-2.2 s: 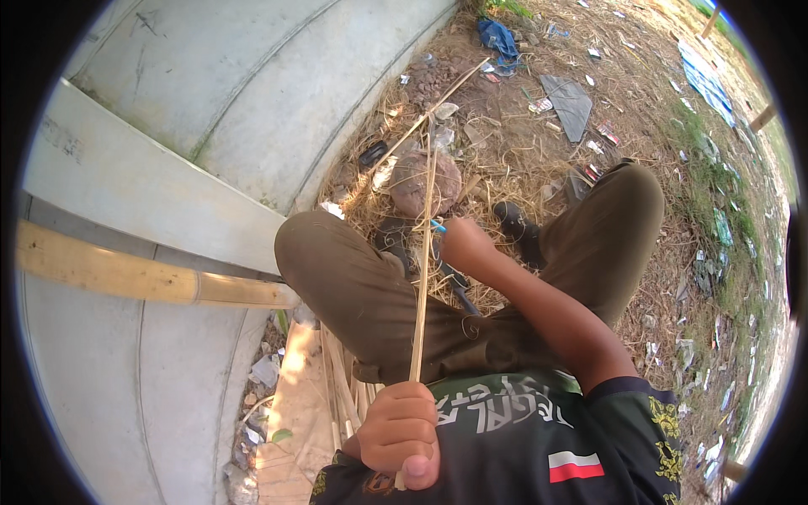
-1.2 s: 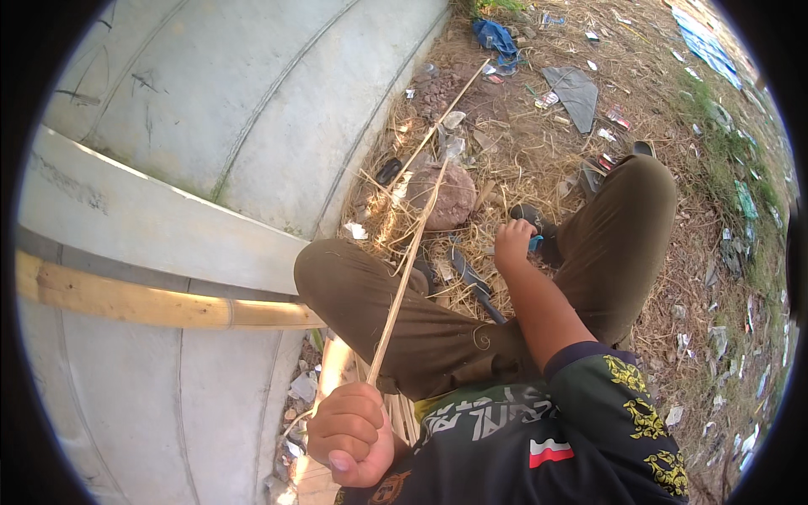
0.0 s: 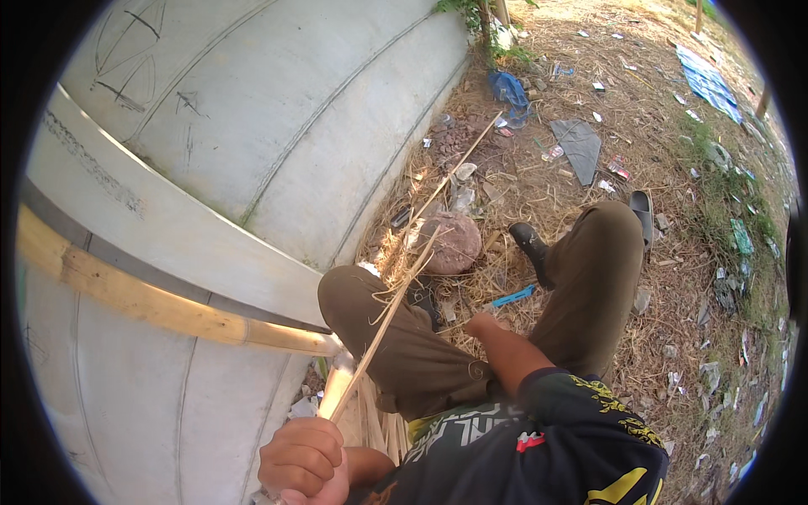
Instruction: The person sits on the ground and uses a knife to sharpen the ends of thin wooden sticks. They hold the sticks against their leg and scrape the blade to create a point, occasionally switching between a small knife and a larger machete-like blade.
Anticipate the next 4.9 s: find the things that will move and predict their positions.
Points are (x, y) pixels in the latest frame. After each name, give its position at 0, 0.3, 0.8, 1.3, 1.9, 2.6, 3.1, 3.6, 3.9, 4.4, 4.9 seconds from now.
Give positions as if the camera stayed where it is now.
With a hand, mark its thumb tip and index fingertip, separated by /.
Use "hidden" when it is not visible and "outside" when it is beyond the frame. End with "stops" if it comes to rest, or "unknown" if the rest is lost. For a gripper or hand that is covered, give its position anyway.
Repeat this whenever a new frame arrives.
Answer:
flat bamboo strip: (386, 322) (377, 308) (389, 294) (401, 291) (385, 291) (394, 275) (386, 286) (409, 278) (421, 296) (427, 319) (435, 324)
large black knife: (454, 326) (448, 327) (443, 332) hidden hidden (460, 290) (469, 259) (429, 295) (399, 272) (416, 268) (428, 264)
left hand: (285, 496)/(312, 489) (266, 478)/(301, 478) (268, 471)/(307, 475) (331, 442)/(347, 447) (302, 441)/(324, 446) (313, 421)/(331, 433) (350, 450)/(350, 448) (435, 460)/(423, 461) (438, 464)/(424, 461) (455, 469)/(430, 466) (448, 476)/(427, 469)
right hand: (471, 325)/(477, 323) (464, 330)/(467, 328) (461, 346)/(461, 343) (464, 334)/(467, 333) (467, 332)/(470, 331) (475, 308)/(483, 312) (495, 277)/(501, 284) (458, 307)/(471, 303) (451, 305)/(460, 299) (454, 290)/(460, 287) (454, 291)/(460, 290)

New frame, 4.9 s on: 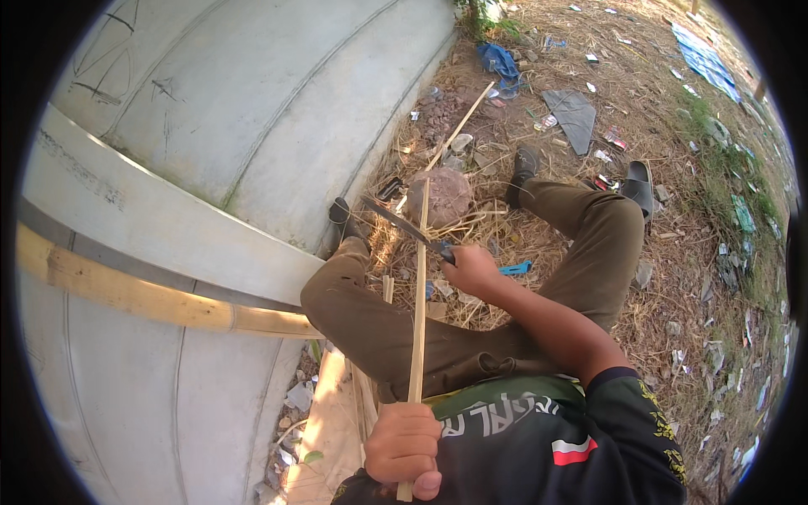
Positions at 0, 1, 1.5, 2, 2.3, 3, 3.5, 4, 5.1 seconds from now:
flat bamboo strip: (420, 297) (373, 271) (370, 265) (360, 260) (367, 257) (325, 304) (368, 265) (395, 273) (362, 291)
large black knife: (412, 230) (353, 296) (395, 243) (449, 247) (398, 235) (442, 246) (450, 194) (415, 275) (398, 263)
left hand: (440, 473)/(417, 463) (273, 472)/(294, 463) (243, 484)/(275, 468) (205, 436)/(246, 446) (208, 446)/(250, 450) (180, 491)/(204, 500) (317, 489)/(313, 458) (444, 441)/(397, 423) (314, 502)/(329, 483)
right hand: (445, 265)/(452, 263) (406, 296)/(407, 291) (429, 268)/(435, 270) (456, 268)/(465, 276) (432, 264)/(440, 261) (468, 240)/(467, 251) (456, 208)/(464, 215) (435, 288)/(444, 289) (440, 280)/(447, 279)

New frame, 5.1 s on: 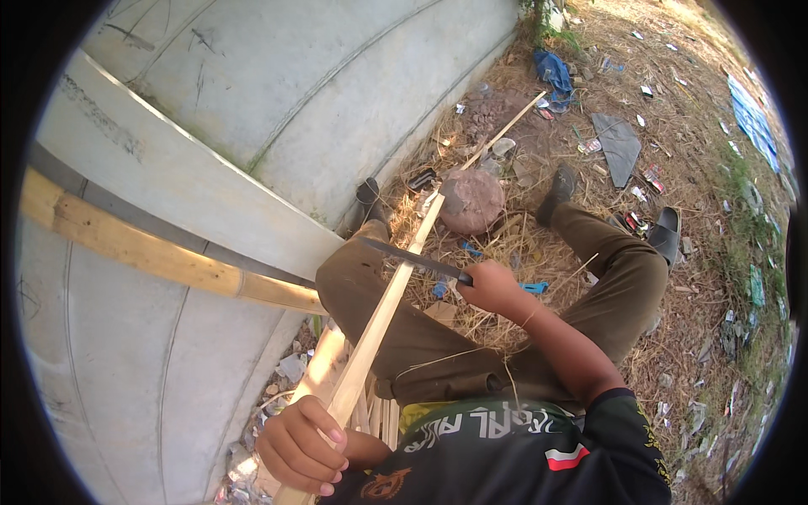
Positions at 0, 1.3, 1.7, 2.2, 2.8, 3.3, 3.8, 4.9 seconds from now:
flat bamboo strip: (390, 300) (416, 298) (409, 296) (400, 294) (418, 287) (405, 294) (442, 306) (405, 298)
large black knife: (422, 261) (457, 240) (385, 305) (465, 242) (415, 248) (406, 261) (421, 246) (499, 227)
left hand: (311, 501)/(325, 481) (371, 496)/(357, 483) (347, 492)/(341, 485) outside/(327, 481) outside/(346, 468) outside outside/(343, 490) (273, 496)/(307, 475)
right hand: (461, 287)/(467, 287) (465, 271)/(470, 276) (434, 313)/(439, 307) (464, 263)/(472, 271) (442, 290)/(450, 297) (438, 294)/(442, 296) (445, 285)/(450, 291) (475, 280)/(482, 292)

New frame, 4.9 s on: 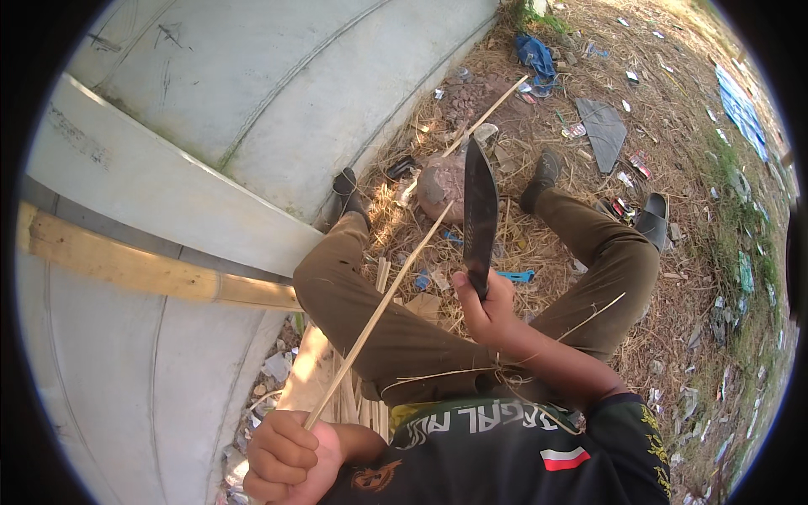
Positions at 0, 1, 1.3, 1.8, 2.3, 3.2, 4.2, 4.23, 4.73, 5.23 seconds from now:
flat bamboo strip: (383, 306) (386, 306) (405, 297) (396, 291) (402, 294) (401, 285) (354, 327) (348, 329) (384, 341) (355, 288)
large black knife: (480, 221) (506, 176) (448, 219) (428, 251) (445, 254) (379, 274) (431, 235) (430, 235) (475, 239) (459, 197)
left hand: outside/(300, 495) outside/(304, 497) outside/(322, 483) outside/(292, 461) outside/(288, 459) outside/(285, 467) (160, 494)/outside (158, 493)/(172, 504) (155, 433)/(170, 424) outside/(249, 483)
right hand: (457, 278)/(464, 290) (467, 279)/(471, 280) (465, 260)/(476, 276) (451, 277)/(468, 296) (457, 277)/(467, 286) (424, 297)/(439, 281) (471, 254)/(485, 260) (467, 256)/(480, 262) (479, 251)/(488, 263) (464, 224)/(466, 252)

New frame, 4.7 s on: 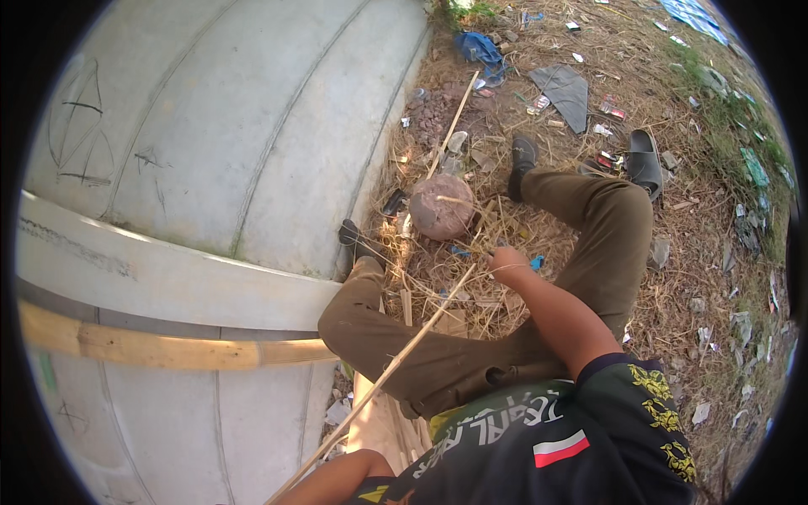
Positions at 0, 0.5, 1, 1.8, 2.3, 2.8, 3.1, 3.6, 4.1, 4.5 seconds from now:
flat bamboo strip: (395, 364) (338, 326) (385, 317) (361, 336) (362, 318) (364, 310) (371, 307) (370, 313) (365, 333) (363, 323)
large black knife: (473, 246) (439, 215) (395, 275) (390, 268) (385, 267) (370, 283) (415, 248) (455, 255) (407, 260) (396, 274)
left hand: (213, 471)/(226, 464) outside/(285, 495) outside/(358, 486) (292, 496)/(318, 478) (278, 480)/(305, 468) (265, 478)/(294, 465) (279, 486)/(299, 467) (291, 490)/(313, 470) outside/(322, 470) outside/(321, 465)
right hand: (480, 257)/(494, 264) (452, 238)/(465, 262) (418, 287)/(444, 299) (418, 287)/(441, 297) (412, 286)/(435, 293) (404, 305)/(423, 305) (432, 263)/(445, 281) (464, 259)/(475, 284) (422, 285)/(437, 294) (421, 291)/(439, 289)

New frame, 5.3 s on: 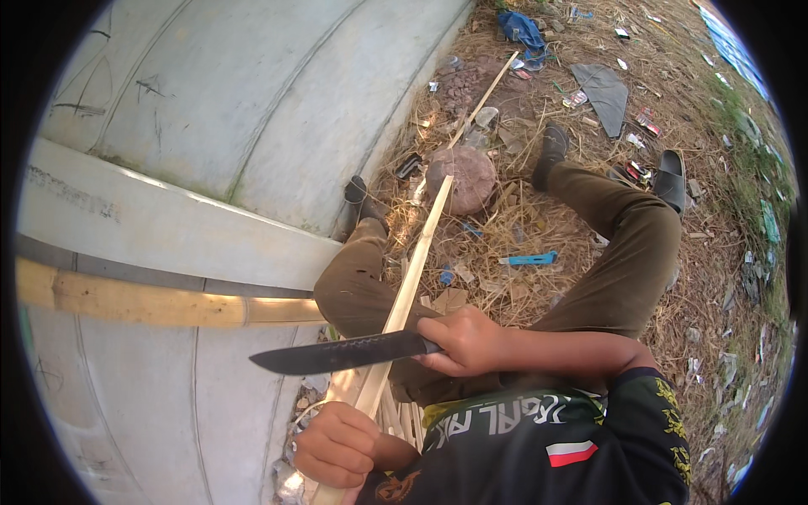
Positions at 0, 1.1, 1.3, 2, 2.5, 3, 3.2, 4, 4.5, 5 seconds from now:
flat bamboo strip: (408, 290) (413, 310) (429, 297) (293, 74) (168, 116) (221, 219) (386, 286) (412, 299) (464, 277) (424, 271)
large black knife: (353, 352) (463, 224) (463, 215) outside outside (383, 88) (393, 210) (406, 257) (391, 295) (413, 254)
left hand: outside/(361, 469) outside/(373, 465) (441, 489)/(408, 458) (147, 175)/(101, 109) unknown
right hand: (422, 355)/(431, 334) (439, 256)/(443, 269) (430, 239)/(429, 240) (268, 30)/(356, 19) (268, 193)/(344, 142) (379, 177)/(375, 154) (434, 226)/(444, 217) (450, 303)/(460, 300) (459, 296)/(466, 290) (442, 307)/(452, 305)

